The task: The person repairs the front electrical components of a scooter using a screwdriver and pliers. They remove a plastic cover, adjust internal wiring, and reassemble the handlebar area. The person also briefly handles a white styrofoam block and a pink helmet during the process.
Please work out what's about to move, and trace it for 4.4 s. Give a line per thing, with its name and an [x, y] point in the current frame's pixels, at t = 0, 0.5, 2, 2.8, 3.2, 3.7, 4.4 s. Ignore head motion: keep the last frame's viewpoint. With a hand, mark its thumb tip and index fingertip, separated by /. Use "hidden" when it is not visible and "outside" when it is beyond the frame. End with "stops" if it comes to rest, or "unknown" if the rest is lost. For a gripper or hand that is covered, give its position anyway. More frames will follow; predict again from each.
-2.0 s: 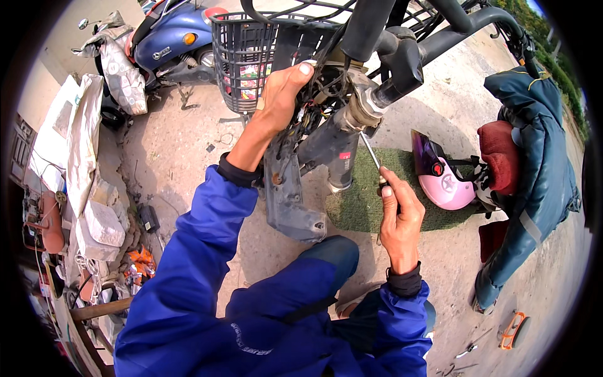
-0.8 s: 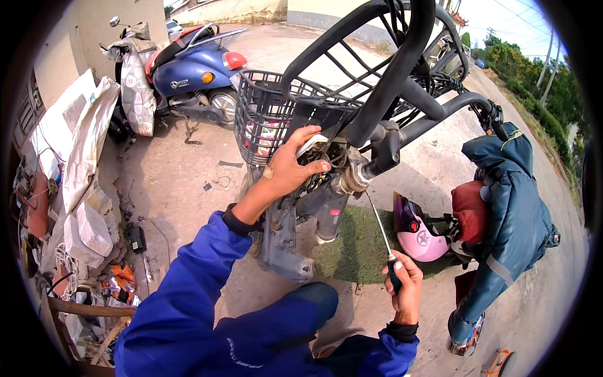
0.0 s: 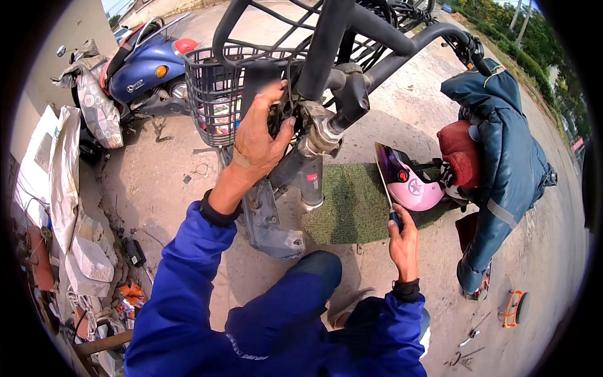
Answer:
blue-handled screwdriver: [389, 202] [372, 203] stops
white-edged front panel: [254, 106] [243, 104] [229, 84] hidden hidden [251, 103] hidden
left hand: [286, 119]/[278, 91] [272, 107]/[262, 85] [273, 106]/[257, 85] [231, 78]/[221, 62] [242, 80]/[231, 61] [273, 114]/[265, 88] [258, 96]/[248, 77]
right hand: [391, 222]/[393, 206] [374, 220]/[374, 205] [418, 228]/[419, 222] [300, 283]/[308, 280] [281, 279]/[287, 273] [315, 280]/[316, 276] [308, 273]/[313, 269]

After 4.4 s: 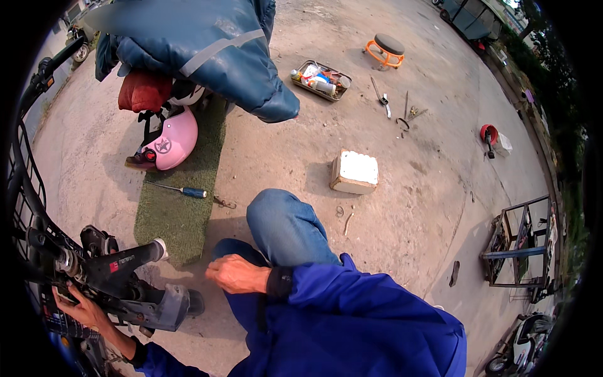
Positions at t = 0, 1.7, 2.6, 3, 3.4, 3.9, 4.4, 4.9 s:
small dark plastic cap: [383, 101] [383, 101] [382, 98] [370, 111] [316, 190] [156, 290] [93, 231] [88, 204]
left hand: [66, 283]/[55, 284] [170, 314]/[149, 321] [228, 304]/[202, 311] [280, 202]/[272, 182] [313, 204]/[291, 187] [167, 293]/[136, 280] [66, 258]/[47, 264] [63, 260]/[57, 261]
right hand: [219, 282]/[214, 277] [382, 117]/[385, 114] [379, 109]/[382, 103] [376, 113]/[372, 111] [309, 184]/[304, 174] [192, 280]/[138, 240] [103, 228]/[95, 196] [89, 177]/[85, 190]

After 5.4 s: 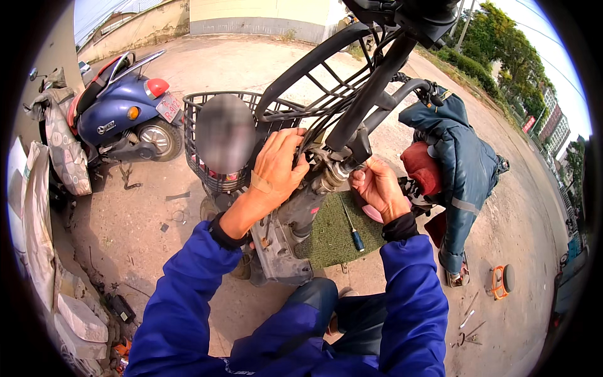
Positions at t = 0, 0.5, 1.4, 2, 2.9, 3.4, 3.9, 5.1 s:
left hand: [300, 156]/[300, 137] [300, 155]/[299, 138] [299, 156]/[299, 138] [317, 160]/[305, 135] [330, 171]/[299, 139] [334, 164]/[302, 142] [326, 164]/[296, 139] [314, 166]/[307, 140]
right hand: [369, 153]/[359, 154] [370, 149]/[362, 148] [344, 152]/[343, 151] [338, 152]/[332, 143] [342, 153]/[336, 143] [354, 149]/[344, 145] [342, 154]/[333, 150] [345, 158]/[332, 148]

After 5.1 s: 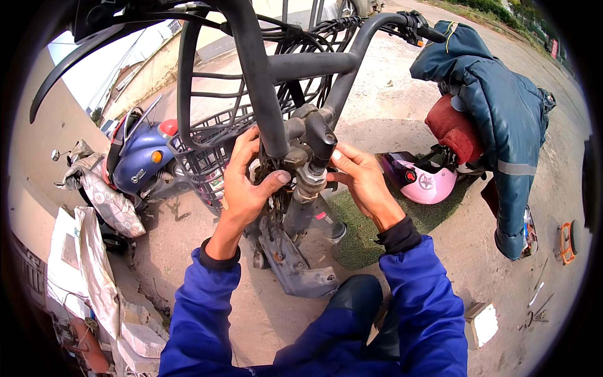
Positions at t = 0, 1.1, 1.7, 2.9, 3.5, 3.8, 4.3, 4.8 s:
left hand: [287, 175]/[274, 146] [273, 169]/[249, 147] [297, 168]/[274, 139] [304, 165]/[271, 133] [298, 168]/[262, 135] [286, 193]/[252, 153] [261, 195]/[258, 171] [270, 213]/[259, 189]
right hand: [332, 151]/[321, 141] [320, 149]/[312, 124] [314, 150]/[308, 152] [317, 150]/[312, 152] [318, 147]/[307, 146] [316, 148]/[304, 147] [325, 146]/[312, 146] [342, 149]/[329, 139]

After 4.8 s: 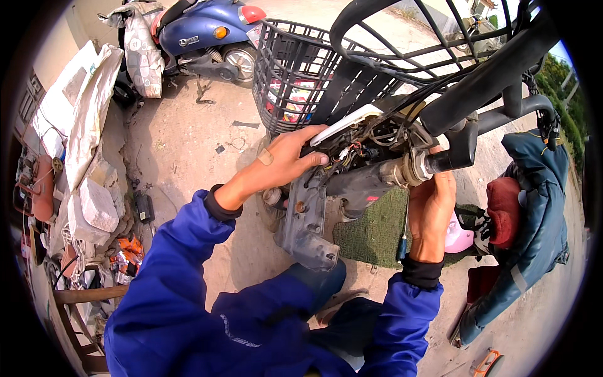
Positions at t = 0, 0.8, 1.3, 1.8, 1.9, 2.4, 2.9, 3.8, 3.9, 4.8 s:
large gray plastic cover: [305, 221] [305, 221] [300, 223] [295, 225] [294, 225] [283, 219] [276, 214] [294, 218] [295, 217] [291, 233]
sleeved bundle of colored wires: [347, 154] [347, 154] [347, 154] [347, 154] [347, 154] [347, 154] [347, 154] [328, 179] [327, 180] [328, 172]
left hand: [326, 160]/[330, 130] [297, 192]/[297, 184] [298, 211]/[296, 179] [280, 201]/[278, 175] [286, 202]/[282, 174] [286, 199]/[282, 170] [280, 195]/[279, 163] [310, 211]/[310, 186] [321, 205]/[320, 188] [331, 188]/[329, 171]
right hand: [439, 159]/[430, 139] [331, 240]/[343, 223] [304, 245]/[308, 231] [304, 249]/[305, 232] [303, 248]/[307, 227] [316, 214]/[320, 201] [304, 206]/[315, 204] [315, 210]/[322, 195] [314, 211]/[321, 195] [324, 207]/[324, 204]

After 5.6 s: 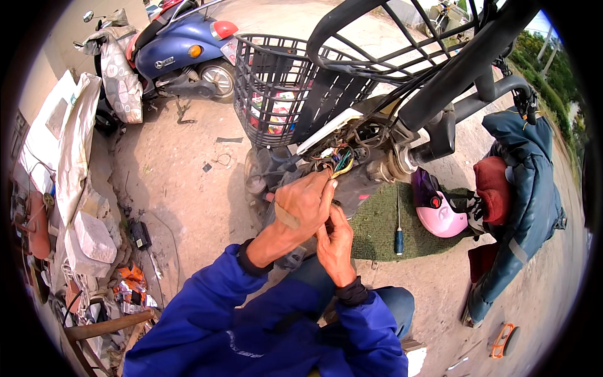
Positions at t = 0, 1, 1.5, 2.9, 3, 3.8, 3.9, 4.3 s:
large gray plastic cover: [292, 236] [290, 225] [293, 223] [300, 232] [300, 233] [301, 229] stops
sleeved bundle of colored wires: [333, 174] [329, 171] [329, 163] [326, 167] [326, 167] [314, 172] stops
left hand: [333, 182]/[329, 172] [324, 168]/[305, 123] [322, 149]/[316, 125] [321, 176]/[319, 166] [321, 176]/[319, 166] [309, 194]/[308, 180] [310, 193]/[308, 178] [309, 189]/[306, 176]
right hand: [315, 217]/[322, 201] [315, 197]/[322, 194] [307, 203]/[322, 178] [316, 210]/[325, 200] [315, 211]/[324, 201] [311, 214]/[320, 205] [310, 211]/[316, 203] [320, 203]/[320, 197]

